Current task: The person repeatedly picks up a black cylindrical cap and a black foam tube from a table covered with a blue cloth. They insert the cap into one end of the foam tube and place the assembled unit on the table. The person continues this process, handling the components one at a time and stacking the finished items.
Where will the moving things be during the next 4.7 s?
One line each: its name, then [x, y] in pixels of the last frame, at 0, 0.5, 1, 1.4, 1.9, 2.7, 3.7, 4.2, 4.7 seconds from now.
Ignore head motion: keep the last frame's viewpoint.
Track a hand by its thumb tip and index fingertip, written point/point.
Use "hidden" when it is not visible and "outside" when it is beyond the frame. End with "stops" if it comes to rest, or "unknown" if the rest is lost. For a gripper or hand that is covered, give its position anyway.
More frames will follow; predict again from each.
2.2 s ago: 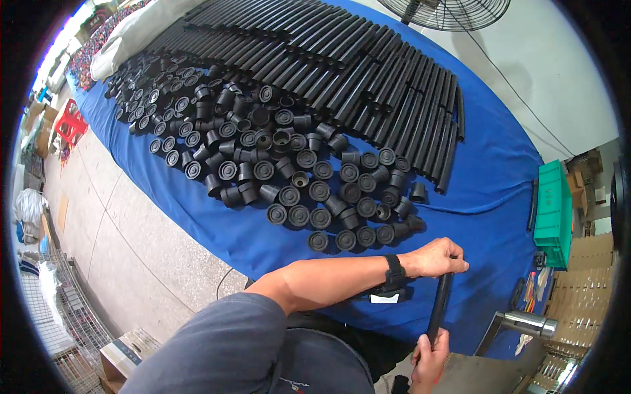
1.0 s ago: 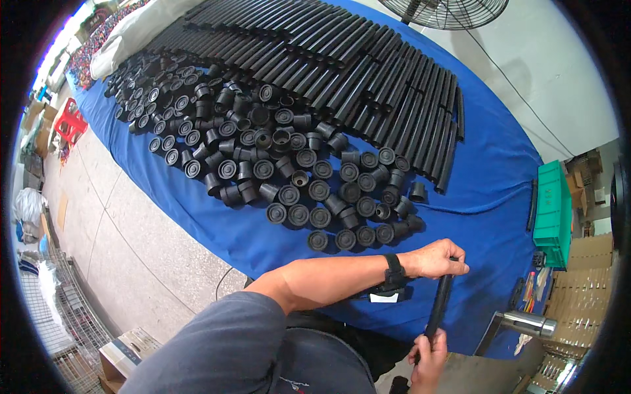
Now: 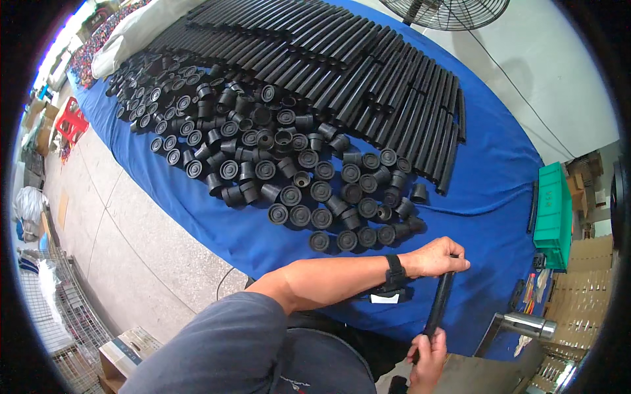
black foam tube: [438, 310] [439, 313] [440, 311] [439, 311] [460, 310] [460, 319] [544, 231] [542, 207] [544, 207]
black cylindrical cap: hidden hidden hidden hidden [460, 256] [477, 273] [544, 193] [539, 185] [540, 186]
left hand: [469, 265]/[456, 274] [469, 267]/[455, 274] [469, 268]/[456, 274] [467, 269]/[456, 273] [458, 263]/[454, 264] [456, 246]/[449, 252] [468, 236]/[457, 231] [459, 247]/[450, 245] [459, 250]/[452, 245]
right hand: [424, 336]/[425, 330] [428, 339]/[426, 334] [432, 336]/[429, 332] [434, 336]/[426, 333] [412, 381]/[408, 381] [439, 316]/[446, 300] [507, 234]/[512, 235] [523, 213]/[527, 212] [525, 211]/[533, 212]

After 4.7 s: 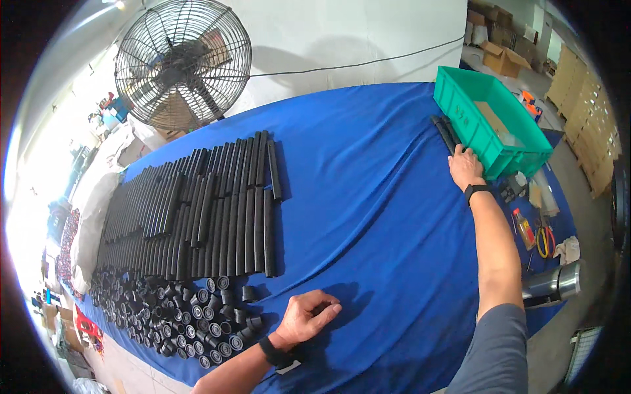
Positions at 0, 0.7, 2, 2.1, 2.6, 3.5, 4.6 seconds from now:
black foam tube: [274, 169] [274, 169] [350, 225] [371, 263] [367, 339] [364, 338] [357, 353]
black cylindrical cap: [248, 294] [248, 294] [248, 294] [248, 294] [267, 303] [311, 321] [317, 359]
left hand: [339, 307]/[335, 304] [344, 305]/[340, 304] [347, 296]/[343, 297] [350, 295]/[345, 295] [302, 296]/[295, 290] [310, 295]/[336, 300] [341, 347]/[345, 337]
right hand: [451, 158]/[462, 147] [454, 156]/[465, 144] [350, 222]/[352, 215] [369, 264]/[372, 256] [362, 345]/[369, 336] [360, 345]/[365, 337] [382, 362]/[385, 342]

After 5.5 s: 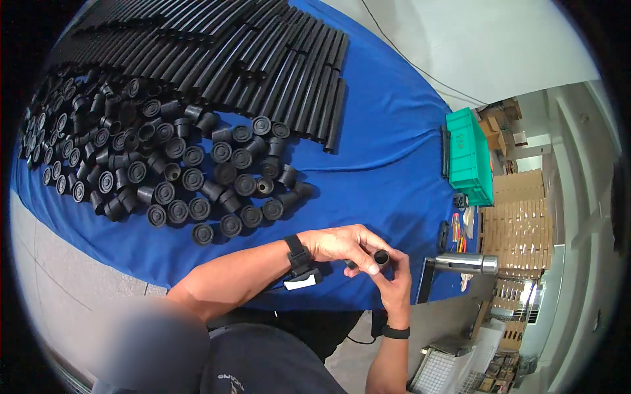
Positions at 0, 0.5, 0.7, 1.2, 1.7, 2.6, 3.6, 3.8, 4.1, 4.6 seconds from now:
black foam tube: [385, 264] [389, 261] [423, 258] [384, 256] [386, 258] [383, 263] [380, 280] [380, 280] [378, 282] [347, 279]
black cylindrical cap: [352, 263] [352, 261] [353, 258] hidden hidden [354, 267] [370, 236] [370, 237] [364, 230] [355, 223]
left hand: [376, 274]/[398, 260] [381, 265]/[395, 260] [382, 255]/[379, 262] [383, 263]/[393, 252] [384, 264]/[396, 252] [382, 275]/[398, 261] [369, 217]/[382, 230] [370, 222]/[385, 231] [369, 212]/[378, 225] [363, 195]/[369, 215]
right hand: [375, 266]/[384, 256] [383, 267]/[391, 255] [422, 257]/[428, 249] [400, 261]/[388, 261] [377, 266]/[391, 260] [391, 275]/[370, 273] [393, 267]/[380, 259] [393, 267]/[380, 258] [389, 270]/[375, 261] [355, 282]/[338, 265]

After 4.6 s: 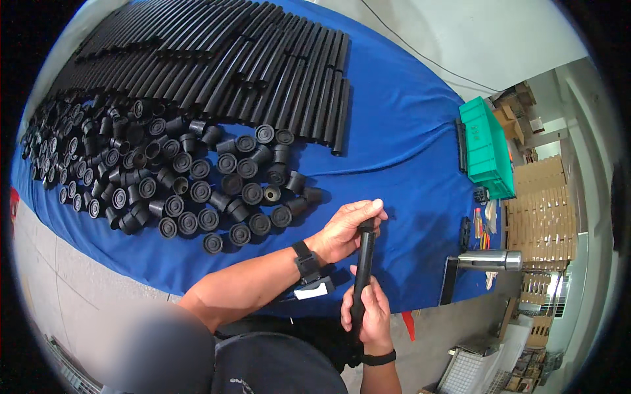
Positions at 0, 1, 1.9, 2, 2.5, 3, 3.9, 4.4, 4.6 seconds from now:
black foam tube: [361, 284] [357, 265] [350, 268] [350, 269] [355, 267] [361, 278] [359, 277] [369, 279] [367, 273]
black cylindrical cap: [366, 226] [363, 219] [353, 221] [352, 221] [357, 221] [365, 217] [360, 217] [372, 223] [371, 222]
left hand: [374, 196]/[381, 216] [363, 192]/[374, 224] [353, 188]/[361, 217] [352, 189]/[360, 218] [361, 192]/[369, 212] [383, 226]/[377, 219] [376, 219]/[374, 221] [390, 226]/[387, 229] [394, 227]/[386, 230]
right hand: [369, 287]/[353, 269] [353, 281]/[351, 267] [334, 305]/[339, 290] [335, 304]/[340, 290] [338, 302]/[342, 287] [350, 308]/[341, 295] [349, 310]/[340, 302] [337, 302]/[341, 291] [350, 310]/[341, 306]

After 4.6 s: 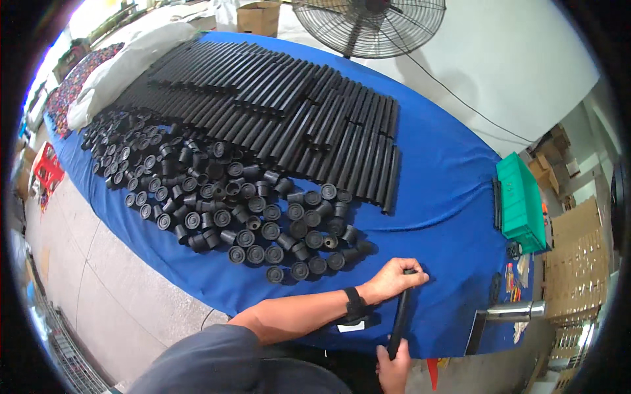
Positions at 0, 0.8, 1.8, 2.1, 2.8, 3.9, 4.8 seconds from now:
black foam tube: [400, 316] [406, 322] [405, 322] [408, 324] [453, 294] [489, 201] [488, 205]
black cylindrical cap: [409, 273] [415, 276] [415, 276] [415, 275] [449, 248] [489, 178] [489, 178]
left hand: [428, 277]/[421, 281] [432, 284]/[423, 290] [432, 283]/[423, 289] [431, 283]/[427, 286] [465, 246]/[457, 250] [451, 270]/[446, 263] [449, 271]/[445, 265]
right hand: [381, 347]/[373, 343] [385, 353]/[386, 348] [392, 350]/[397, 343] [396, 358]/[397, 354] [439, 320]/[448, 320] [484, 214]/[490, 216] [485, 228]/[488, 228]

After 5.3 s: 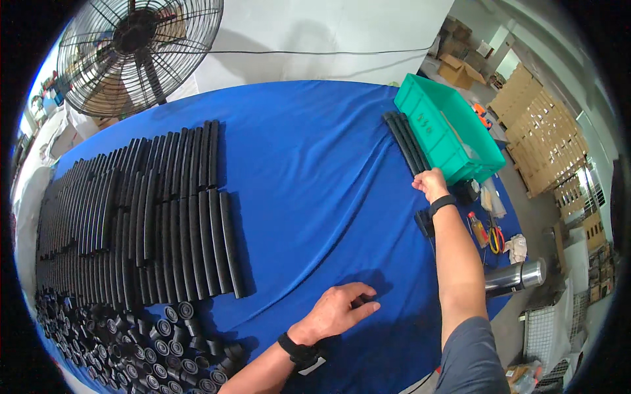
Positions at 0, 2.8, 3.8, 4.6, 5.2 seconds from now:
bunch of black foam tubes: [144, 216] [144, 216] [142, 198] [145, 218] [139, 253]
left hand: [376, 306]/[370, 293] [369, 279]/[367, 280] [162, 229]/[148, 209] [159, 252]/[152, 234] [161, 285]/[149, 271]
right hand: [416, 176]/[419, 173] [418, 277]/[408, 276] [380, 252]/[372, 252] stops

